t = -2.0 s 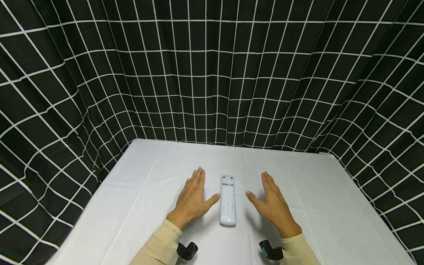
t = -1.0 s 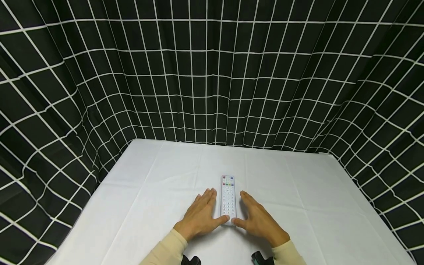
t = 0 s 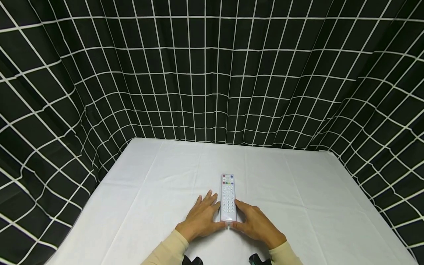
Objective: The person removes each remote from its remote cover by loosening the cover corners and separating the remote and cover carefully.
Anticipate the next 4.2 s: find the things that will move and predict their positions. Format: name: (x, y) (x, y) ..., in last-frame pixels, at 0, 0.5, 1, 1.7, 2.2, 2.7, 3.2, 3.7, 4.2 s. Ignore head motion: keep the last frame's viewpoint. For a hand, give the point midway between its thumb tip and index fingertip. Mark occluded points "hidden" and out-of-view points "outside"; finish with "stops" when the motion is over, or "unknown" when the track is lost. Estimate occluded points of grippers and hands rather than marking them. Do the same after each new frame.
white remote control: (228, 198) (228, 196) (229, 195) (232, 194) (231, 195) (231, 193) (232, 194) (230, 204) (229, 212)
translucent silicone remote cover: (228, 199) (228, 196) (229, 194) (232, 194) (231, 195) (231, 193) (232, 194) (230, 204) (229, 212)
left hand: (227, 214) (231, 210) (232, 196) (233, 191) (230, 186) (230, 188) (229, 187) (228, 193) (229, 202)
right hand: (236, 212) (237, 209) (240, 196) (245, 185) (244, 185) (243, 190) (244, 188) (241, 194) (239, 202)

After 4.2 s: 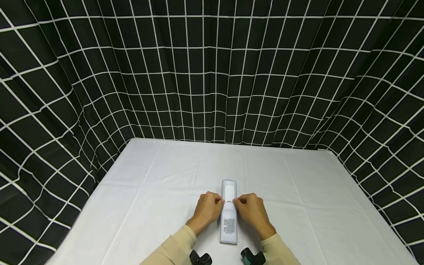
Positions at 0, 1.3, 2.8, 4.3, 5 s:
left hand: (228, 201) (226, 201) (228, 191) (233, 181) (237, 184)
right hand: (239, 202) (242, 201) (242, 189) (241, 185) (243, 184)

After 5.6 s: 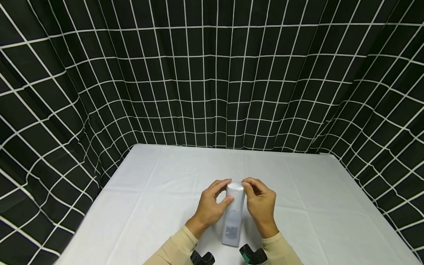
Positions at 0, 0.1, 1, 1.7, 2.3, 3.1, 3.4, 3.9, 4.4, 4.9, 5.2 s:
translucent silicone remote cover: (233, 216) (234, 216) (235, 217) (232, 216) (231, 216) (229, 214) (229, 214) (230, 212) (229, 209) stops
left hand: (236, 189) (236, 189) (239, 195) (237, 192) (233, 186) (227, 182) (226, 183) (228, 183) (228, 185) (227, 193) (227, 193)
right hand: (248, 183) (249, 182) (245, 185) (243, 190) (242, 191) (241, 193) (240, 194) (243, 191) (239, 193) (243, 192) (243, 192)

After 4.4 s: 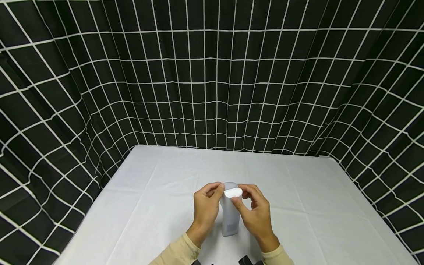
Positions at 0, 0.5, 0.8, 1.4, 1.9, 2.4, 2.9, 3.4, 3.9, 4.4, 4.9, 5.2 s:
white remote control: (231, 213) (233, 212) (233, 211) (232, 210) (232, 210) (233, 209) (232, 207) (234, 206) (234, 205) stops
left hand: (228, 185) (227, 193) (227, 194) (225, 203) (225, 206) (226, 203) (239, 202) (241, 203) (240, 202) (240, 203) (236, 213) (234, 213)

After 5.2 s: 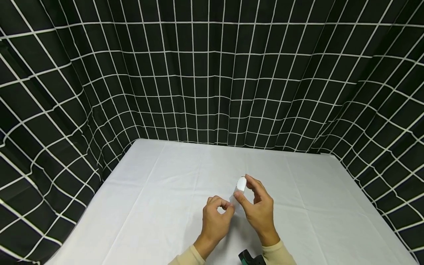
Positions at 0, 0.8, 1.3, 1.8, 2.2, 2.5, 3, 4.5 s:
translucent silicone remote cover: (234, 206) (235, 213) (232, 215) (232, 215) (233, 216) (232, 216) (230, 217) (234, 213)
left hand: (236, 209) (231, 216) (231, 222) (231, 220) (231, 212) (232, 200) (231, 199) (237, 202)

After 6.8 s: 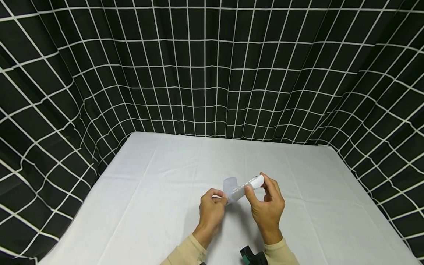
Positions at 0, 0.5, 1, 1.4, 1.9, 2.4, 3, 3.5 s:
white remote control: (242, 191) (242, 190) (241, 186) (243, 190) (247, 196) (245, 197) (242, 202) (244, 200)
translucent silicone remote cover: (230, 190) (229, 190) (229, 184) (230, 188) (234, 205) (235, 209) (234, 218) (236, 215)

